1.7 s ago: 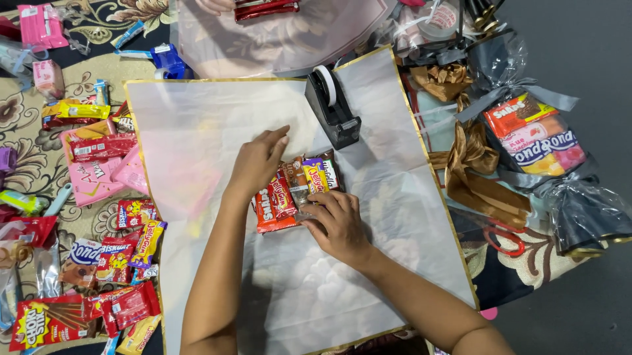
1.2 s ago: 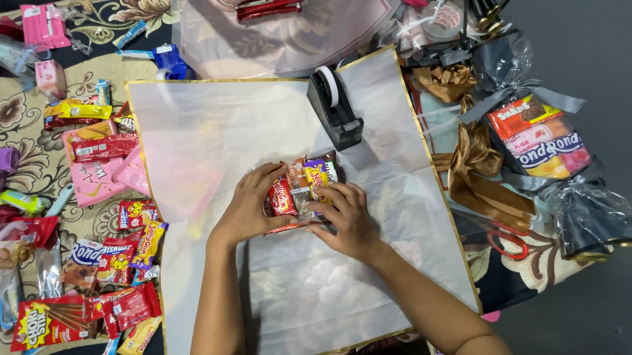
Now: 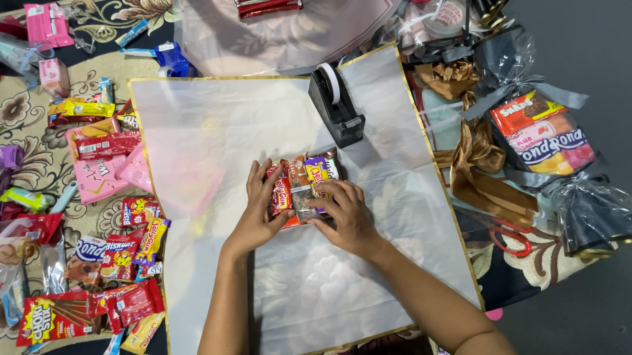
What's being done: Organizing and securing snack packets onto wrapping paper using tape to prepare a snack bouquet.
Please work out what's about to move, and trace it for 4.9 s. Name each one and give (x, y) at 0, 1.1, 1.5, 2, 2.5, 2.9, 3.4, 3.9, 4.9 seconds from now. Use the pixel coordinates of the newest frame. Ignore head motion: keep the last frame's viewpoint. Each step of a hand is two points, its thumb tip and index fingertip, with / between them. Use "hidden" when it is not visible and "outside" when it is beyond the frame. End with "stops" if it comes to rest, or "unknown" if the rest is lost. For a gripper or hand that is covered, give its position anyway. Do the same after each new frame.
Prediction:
left hand: (295, 213)/(284, 166) (302, 216)/(281, 169) (301, 217)/(283, 170) (301, 217)/(284, 168) (279, 195)/(281, 164) (278, 194)/(278, 163) (293, 207)/(276, 162) (297, 212)/(272, 160) (256, 194)/(255, 160)
right hand: (311, 219)/(307, 204) (304, 204)/(293, 183) (304, 206)/(293, 183) (304, 207)/(286, 191) (303, 205)/(288, 194) (303, 207)/(290, 194) (330, 177)/(326, 170) (336, 170)/(328, 162) (339, 172)/(334, 144)

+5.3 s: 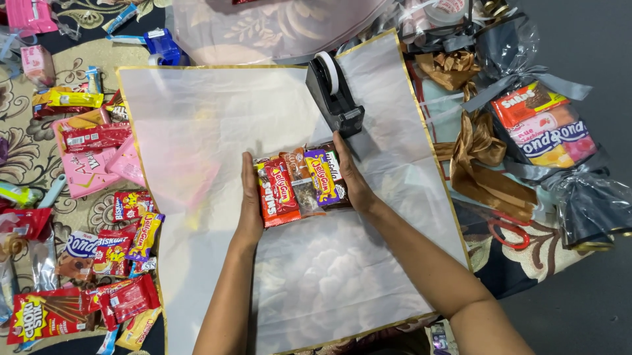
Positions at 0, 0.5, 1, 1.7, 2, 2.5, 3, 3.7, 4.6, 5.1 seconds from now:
left hand: (245, 189)/(246, 154) (278, 222)/(250, 155) (284, 235)/(255, 166) (283, 233)/(256, 165) (283, 233)/(256, 166) (278, 241)/(246, 165) (279, 222)/(263, 166) (223, 175)/(222, 162) (255, 193)/(260, 191) (232, 176)/(222, 156)
right hand: (343, 161)/(334, 134) (352, 150)/(344, 132) (347, 150)/(340, 137) (346, 150)/(339, 141) (346, 151)/(339, 142) (340, 154)/(340, 141) (325, 173)/(330, 149) (340, 159)/(337, 135) (321, 172)/(331, 141) (362, 144)/(351, 128)

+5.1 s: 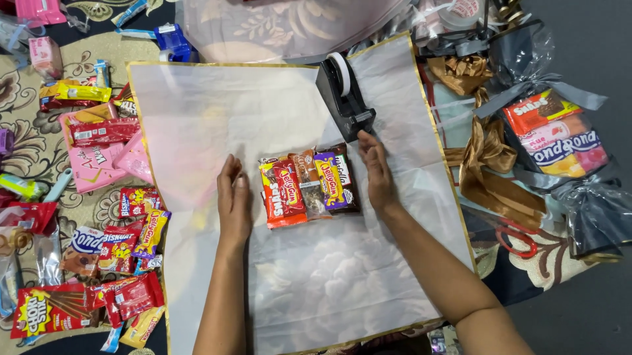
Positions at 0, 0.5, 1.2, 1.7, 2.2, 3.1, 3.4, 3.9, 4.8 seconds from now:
black tape dispenser: (346, 97) (346, 97) (346, 97) (345, 98) (385, 90) (455, 98) stops
left hand: (241, 178)/(230, 157) (252, 187)/(252, 155) (233, 186)/(234, 155) (324, 160)/(326, 138) (308, 168)/(314, 153) (238, 216)/(243, 202) (262, 228)/(259, 204) (267, 228)/(254, 201) (310, 258)/(305, 228)
right hand: (373, 149)/(361, 132) (362, 164)/(346, 140) (365, 147)/(377, 135) (339, 132)/(373, 103) (386, 117)/(414, 99) (434, 136)/(471, 118) (365, 205)/(373, 178) (361, 192)/(365, 161) (316, 267)/(308, 233)

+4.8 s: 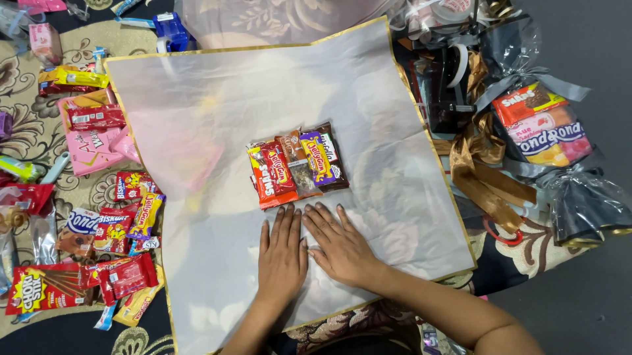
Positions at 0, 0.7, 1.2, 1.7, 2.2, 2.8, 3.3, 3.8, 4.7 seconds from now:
left hand: (304, 241)/(299, 212) (284, 250)/(266, 221) (240, 263)/(218, 238) (314, 247)/(308, 217) (298, 250)/(285, 221) (250, 249)/(228, 224) (307, 236)/(289, 215) (279, 228)/(253, 204) (309, 254)/(289, 221)
right hand: (309, 250)/(302, 217) (341, 234)/(348, 195) (375, 218)/(393, 181) (315, 250)/(306, 221) (340, 237)/(344, 201) (370, 215)/(390, 180) (333, 230)/(340, 198) (346, 211)/(353, 180) (337, 238)/(351, 199)

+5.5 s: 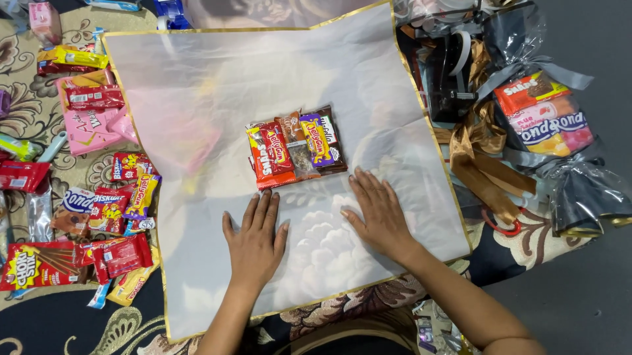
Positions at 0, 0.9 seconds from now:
left hand: (287, 224)/(278, 196) (267, 231)/(268, 207)

